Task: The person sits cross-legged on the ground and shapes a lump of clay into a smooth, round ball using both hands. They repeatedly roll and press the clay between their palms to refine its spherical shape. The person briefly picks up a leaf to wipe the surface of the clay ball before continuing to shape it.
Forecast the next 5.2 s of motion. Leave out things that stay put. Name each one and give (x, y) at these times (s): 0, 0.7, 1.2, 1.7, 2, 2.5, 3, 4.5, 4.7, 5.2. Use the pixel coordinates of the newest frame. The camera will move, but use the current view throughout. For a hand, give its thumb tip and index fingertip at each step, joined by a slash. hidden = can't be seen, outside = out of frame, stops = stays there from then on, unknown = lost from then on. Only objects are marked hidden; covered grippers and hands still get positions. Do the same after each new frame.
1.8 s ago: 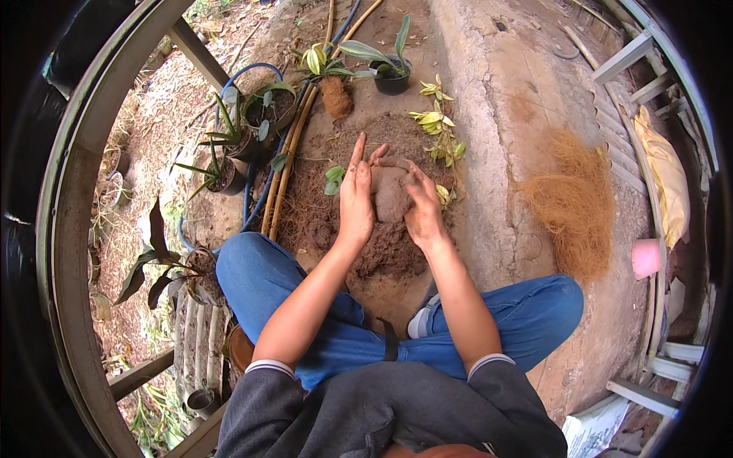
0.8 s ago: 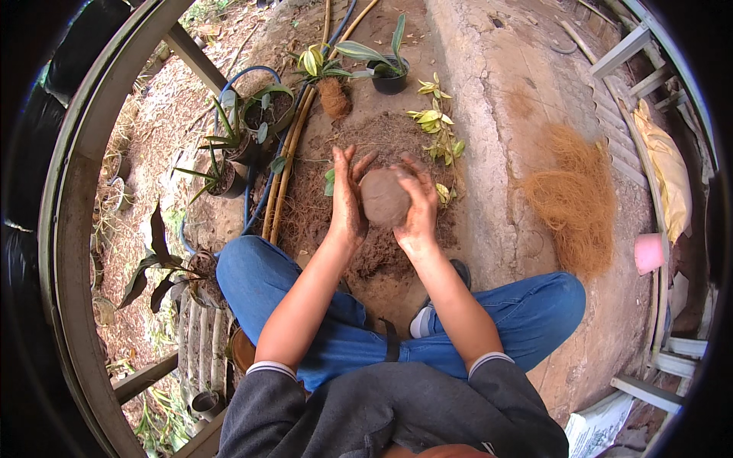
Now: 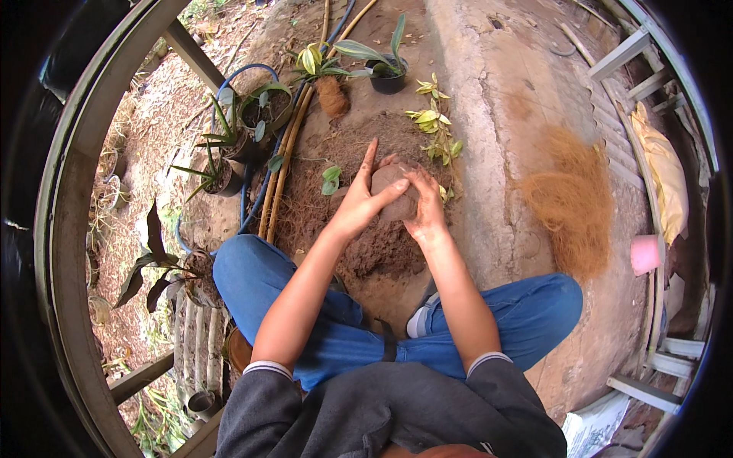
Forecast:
brown clay ball: (394, 194) (395, 183) (402, 183) (398, 191) (401, 195) (413, 204) (412, 198) (416, 195) (416, 202) (418, 207)
left hand: (404, 182)/(374, 142) (414, 200)/(365, 123) (417, 201)/(377, 138) (397, 174)/(380, 150) (398, 171)/(382, 144) (364, 154)/(377, 142) (408, 177)/(394, 149) (406, 184)/(395, 148) (409, 185)/(400, 154) (394, 174)/(397, 161)
right hand: (405, 172)/(396, 160) (410, 160)/(396, 155) (422, 175)/(409, 162) (398, 200)/(400, 164) (434, 177)/(406, 162) (440, 171)/(414, 175) (432, 172)/(411, 166) (441, 184)/(418, 163) (442, 190)/(419, 168) (444, 182)/(423, 177)

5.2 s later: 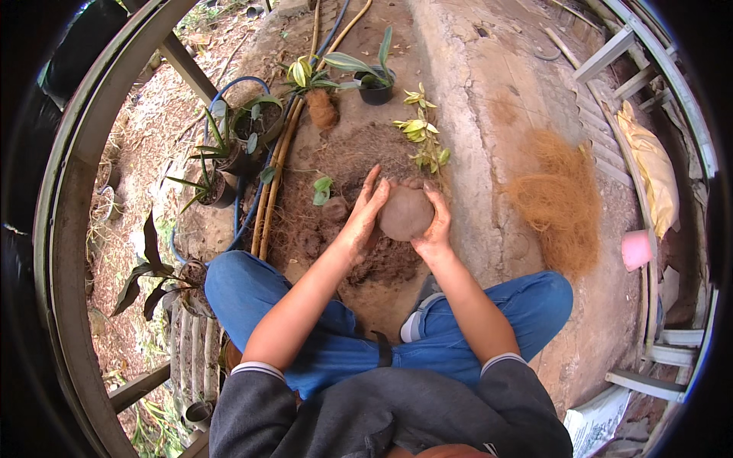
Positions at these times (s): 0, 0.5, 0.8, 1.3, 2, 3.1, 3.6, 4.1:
brown clay ball: (405, 213) (396, 211) (397, 215) (390, 201) (392, 221) (388, 193) (401, 208) (384, 197)
left hand: (381, 182)/(384, 170) (331, 169)/(343, 158) (320, 171)/(352, 147) (360, 167)/(347, 139) (358, 161)/(369, 173) (335, 164)/(329, 147) (364, 170)/(342, 142) (321, 155)/(344, 140)
right hand: (429, 189)/(410, 184) (411, 183)/(396, 184) (417, 189)/(393, 184) (427, 181)/(388, 174) (402, 191)/(386, 195) (423, 176)/(404, 173) (420, 179)/(405, 173) (419, 172)/(393, 167)

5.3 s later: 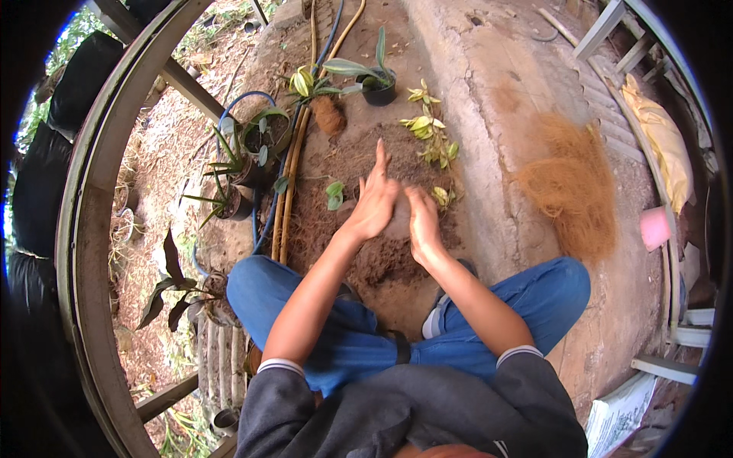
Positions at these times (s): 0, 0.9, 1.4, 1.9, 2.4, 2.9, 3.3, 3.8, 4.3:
brown clay ball: (397, 213) (391, 208) (385, 195) (396, 205) (388, 187) (392, 210) (385, 207) stops
left hand: (399, 176)/(377, 141) (311, 168)/(341, 148) (320, 151)/(372, 146) (401, 184)/(381, 147) (341, 155)/(364, 136) (353, 162)/(383, 150) (328, 156)/(357, 147) (336, 153)/(370, 138) (330, 148)/(371, 137)
right hand: (406, 186)/(399, 183) (390, 187)/(388, 178) (411, 170)/(395, 164) (413, 171)/(387, 176) (399, 162)/(398, 146) (395, 163)/(386, 157) (407, 163)/(385, 175) (413, 178)/(395, 162) (404, 163)/(391, 155)

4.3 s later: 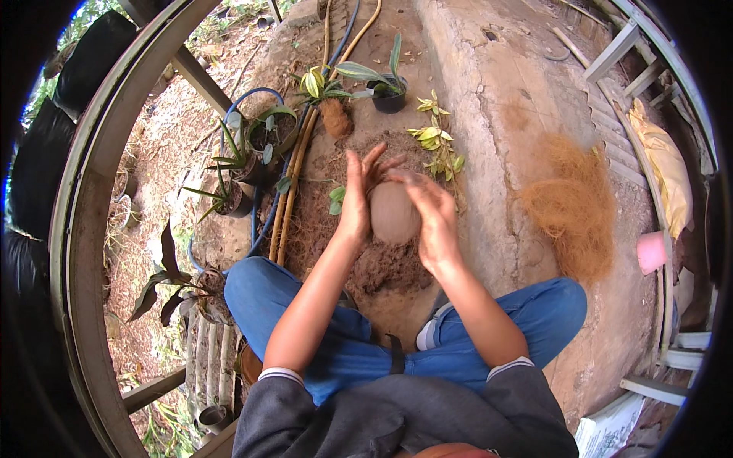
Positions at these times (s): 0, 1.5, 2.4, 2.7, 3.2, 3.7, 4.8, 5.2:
brown clay ball: (395, 212) (394, 199) (398, 220) (395, 220) (390, 223) (401, 209) (404, 208) (408, 204)
left hand: (345, 151)/(384, 143) (392, 179)/(366, 141) (391, 187)/(395, 184) (383, 187)/(388, 194) (349, 169)/(378, 171) (351, 158)/(387, 163) (372, 170)/(407, 180) (363, 172)/(405, 177)
right hand: (418, 173)/(405, 163) (407, 180)/(399, 161) (393, 196)/(397, 188) (395, 196)/(396, 186) (391, 199)/(384, 191) (413, 178)/(409, 168) (401, 191)/(396, 184) (394, 197)/(401, 177)

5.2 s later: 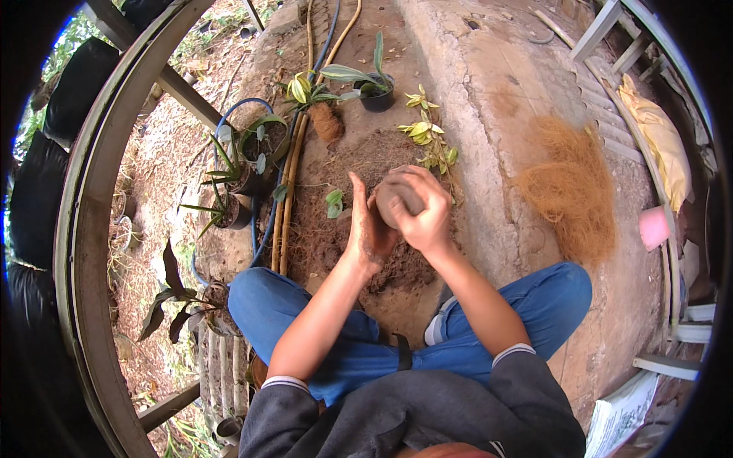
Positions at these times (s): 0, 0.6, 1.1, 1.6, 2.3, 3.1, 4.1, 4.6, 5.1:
brown clay ball: (400, 203) (394, 204) (384, 209) (386, 212) (391, 209) (387, 207) (393, 210) (390, 214) (397, 206)
left hand: (352, 176)/(395, 176) (339, 177)/(380, 167) (345, 184)/(388, 184) (339, 182)/(387, 175) (353, 180)/(396, 184) (350, 174)/(378, 171) (338, 177)/(391, 171) (326, 168)/(369, 160) (355, 168)/(399, 170)
right hand: (384, 198)/(390, 177) (387, 199)/(386, 176) (415, 169)/(402, 156) (372, 219)/(370, 194) (377, 203)/(384, 183) (427, 174)/(418, 160) (405, 180)/(397, 167) (394, 180)/(384, 179) (384, 195)/(388, 176)

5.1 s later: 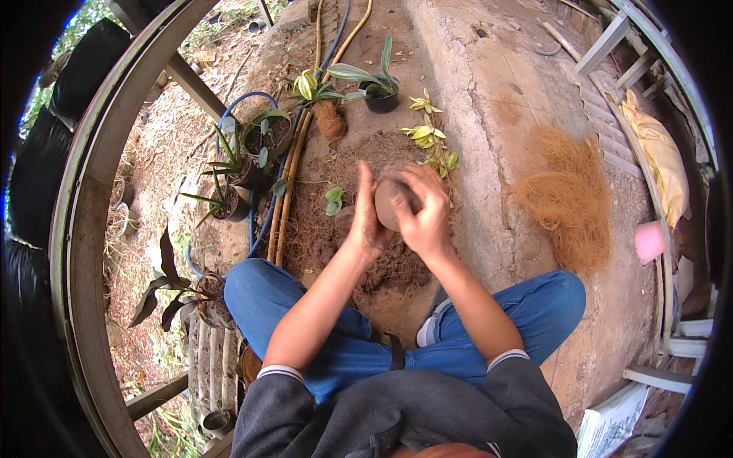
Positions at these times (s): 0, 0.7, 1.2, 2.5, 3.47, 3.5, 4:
left hand: (359, 164)/(401, 169) (338, 167)/(394, 170) (345, 167)/(390, 168) (356, 171)/(403, 176) (350, 167)/(395, 170) (352, 167)/(396, 171) (342, 170)/(390, 171)
right hand: (387, 192)/(391, 174) (400, 186)/(401, 172) (384, 189)/(389, 175) (389, 190)/(390, 173) (394, 186)/(400, 163) (395, 184)/(402, 160) (369, 215)/(384, 173)

